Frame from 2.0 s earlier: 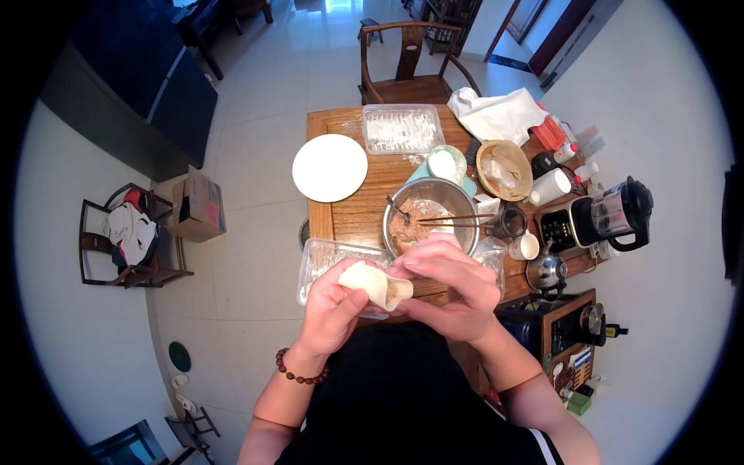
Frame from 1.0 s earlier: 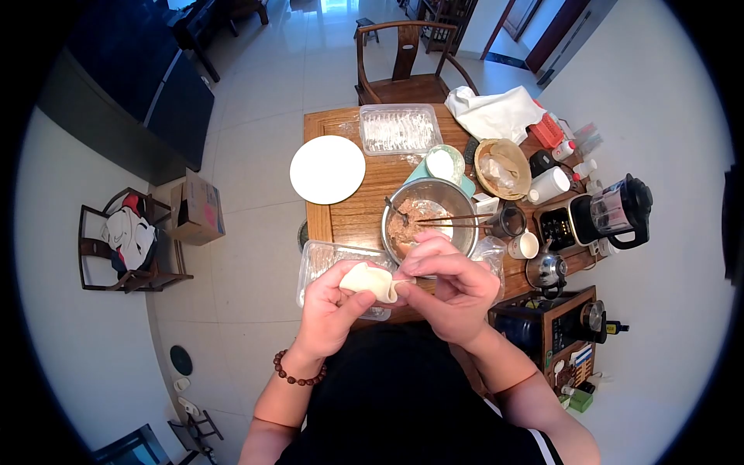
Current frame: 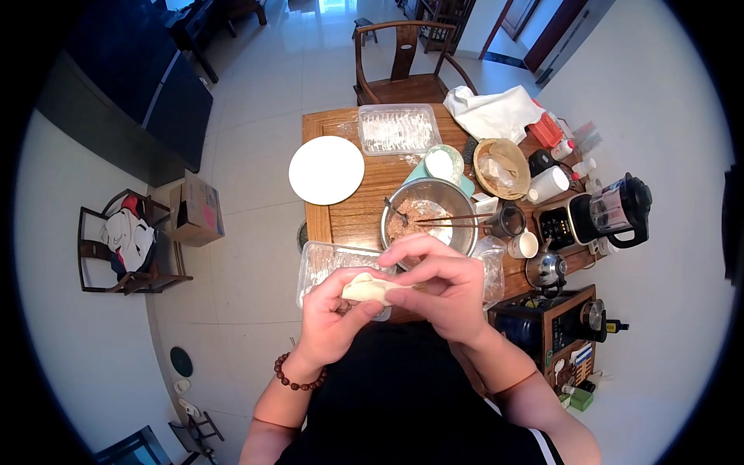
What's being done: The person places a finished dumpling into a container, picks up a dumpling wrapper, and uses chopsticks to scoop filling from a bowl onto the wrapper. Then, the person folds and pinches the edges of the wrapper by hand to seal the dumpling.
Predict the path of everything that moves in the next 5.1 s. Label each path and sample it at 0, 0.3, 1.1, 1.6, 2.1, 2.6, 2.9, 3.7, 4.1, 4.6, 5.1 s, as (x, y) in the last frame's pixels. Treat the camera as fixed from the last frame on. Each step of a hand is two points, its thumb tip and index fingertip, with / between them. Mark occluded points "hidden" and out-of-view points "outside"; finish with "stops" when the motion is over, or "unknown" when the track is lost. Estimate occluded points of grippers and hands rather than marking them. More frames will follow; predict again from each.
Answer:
dumpling: (372, 289) (372, 287) (383, 284) (379, 290) (392, 292) (412, 278) (409, 282) (413, 282) (414, 281) (412, 284) (409, 286)
left hand: (377, 304)/(377, 274) (381, 300)/(376, 273) (393, 297)/(374, 272) (395, 298)/(377, 275) (405, 297)/(391, 274) (404, 301)/(398, 271) (396, 302)/(393, 273) (411, 295)/(405, 270) (413, 291)/(408, 276) (412, 293)/(404, 279) (421, 297)/(407, 277)
right hand: (386, 297)/(391, 283) (387, 286)/(395, 280) (399, 281)/(405, 256) (399, 281)/(404, 262) (426, 273)/(405, 237) (427, 223)/(384, 219) (422, 225)/(374, 224) (433, 225)/(383, 216) (428, 230)/(385, 218) (425, 238)/(386, 227) (431, 239)/(390, 227)

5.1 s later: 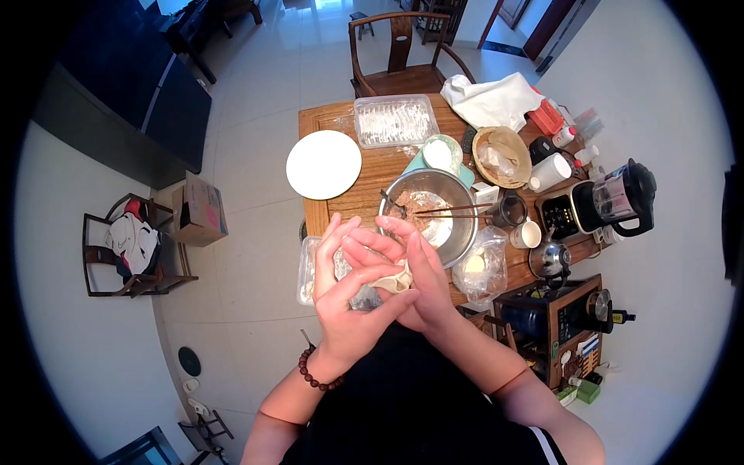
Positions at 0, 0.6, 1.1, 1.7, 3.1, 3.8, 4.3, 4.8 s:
dumpling: (396, 279) (399, 276) (410, 285) (407, 290) (367, 291) (293, 331) (285, 356) (297, 349)
left hand: (410, 291)/(394, 269) (410, 289)/(399, 273) (394, 307)/(391, 283) (393, 310)/(393, 296) (374, 318)/(334, 267) (304, 341)/(294, 323) (289, 361)/(285, 343) (305, 359)/(303, 344)
right hand: (417, 229)/(376, 219) (411, 235)/(373, 223) (399, 240)/(357, 235) (399, 244)/(357, 238) (389, 248)/(365, 231) (300, 348)/(287, 319) (283, 363)/(277, 352) (302, 353)/(295, 329)

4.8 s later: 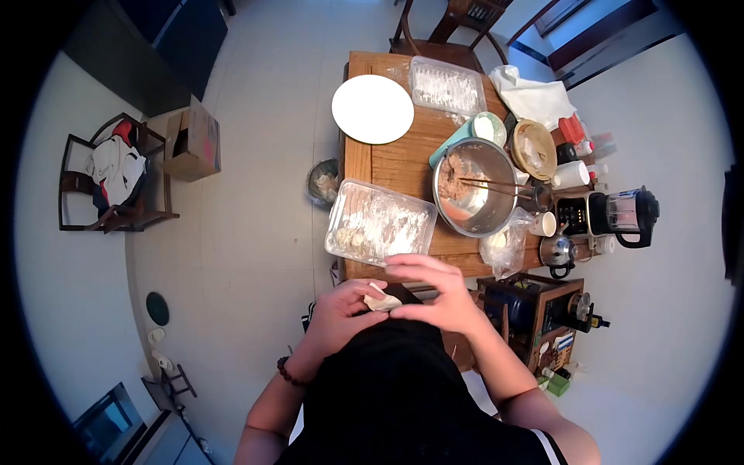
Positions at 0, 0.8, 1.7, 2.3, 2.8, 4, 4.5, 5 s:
dumpling: (381, 301) (386, 244) (384, 245) hidden hidden hidden hidden hidden
pair of dark wooden chopsticks: (496, 186) (496, 186) (496, 186) (496, 186) (496, 186) (484, 202) (494, 199) (497, 203)
metal spoon: (451, 162) (451, 162) (451, 162) (451, 162) (451, 162) (451, 162) (451, 162) (446, 182)
left hand: (382, 315)/(382, 296) (384, 255)/(375, 234) (377, 248)/(380, 238) (405, 237)/(404, 226) (440, 200)/(425, 189) (441, 189)/(436, 181) (447, 189)/(443, 181) (444, 194)/(437, 187)
right hand: (396, 306)/(393, 275) (395, 253)/(394, 241) (385, 249)/(390, 246) (459, 260)/(459, 260) (512, 191)/(506, 193) (494, 202)/(493, 201) (503, 197)/(503, 196) (507, 201)/(506, 199)

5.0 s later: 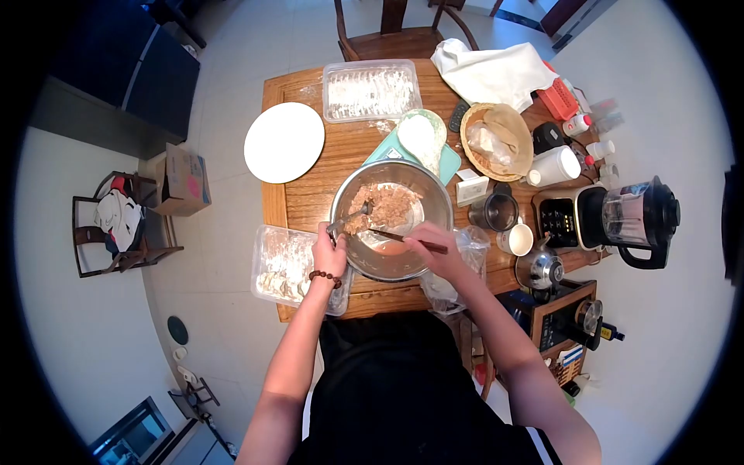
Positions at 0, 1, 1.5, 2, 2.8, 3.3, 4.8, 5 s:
steel bowl of meat filling: (392, 220) (395, 222) (395, 222) (394, 220) (392, 203) (391, 202) (387, 209) (388, 209)
pair of dark wooden chopsticks: (408, 239) (393, 223) (393, 227) (416, 226) (428, 223) (426, 222) (415, 234) (411, 235)
metal spoon: (350, 217) (355, 218) (356, 221) (356, 218) (353, 205) (353, 202) (348, 211) (352, 208)
left hand: (342, 235)/(334, 228) (346, 236)/(335, 229) (346, 236)/(336, 229) (345, 237)/(337, 230) (342, 220)/(334, 216) (345, 215)/(332, 211) (340, 228)/(320, 216) (328, 237)/(314, 229)
right hand: (410, 241)/(410, 238) (393, 224)/(393, 224) (393, 228)/(394, 228) (417, 226)/(420, 225) (430, 221)/(431, 220) (431, 220)/(431, 218) (412, 233)/(416, 232) (407, 234)/(411, 234)

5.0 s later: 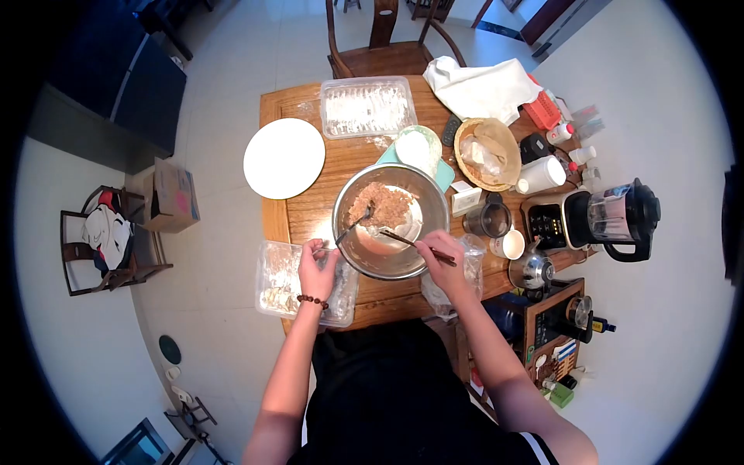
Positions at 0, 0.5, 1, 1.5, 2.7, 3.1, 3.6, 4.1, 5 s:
pair of dark wooden chopsticks: (417, 245) (434, 253) (469, 263) (451, 256) (392, 235) (399, 231) (404, 231) (404, 231) (389, 237)
metal spoon: (355, 224) (355, 224) (355, 224) (355, 224) (355, 224) (355, 224) (355, 224) (366, 220) (363, 194)
left hand: (336, 251)/(321, 243) (346, 275)/(341, 270) (442, 306)/(438, 302) (351, 261)/(345, 260) (343, 215)/(338, 214) (343, 217)/(339, 215) (353, 219)/(340, 205) (355, 228)/(347, 223) (345, 207)/(344, 215)
right hand: (417, 244)/(421, 244) (456, 247)/(444, 254) (502, 263)/(489, 266) (481, 254)/(465, 257) (390, 234)/(391, 232) (398, 229)/(398, 229) (404, 227)/(404, 230) (404, 227)/(403, 231) (397, 235)/(396, 236)

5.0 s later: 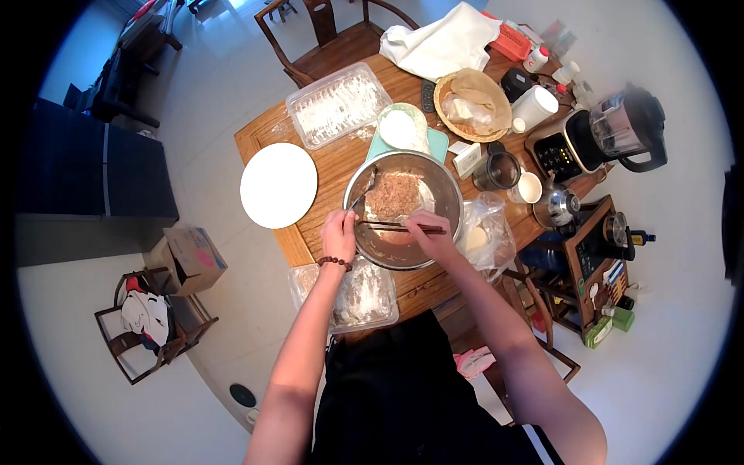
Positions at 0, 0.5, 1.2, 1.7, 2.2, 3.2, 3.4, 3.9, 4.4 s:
pair of dark wooden chopsticks: (402, 227) (404, 226) (413, 219) (425, 215) (408, 204) (431, 206) (434, 209) (444, 207) (443, 212)
right hand: (410, 222)/(409, 223) (404, 223)/(408, 225) (416, 220)/(418, 220) (426, 213)/(427, 215) (409, 206)/(409, 206) (431, 205)/(432, 206) (437, 206)/(438, 209) (445, 204)/(446, 207) (445, 206)/(446, 211)

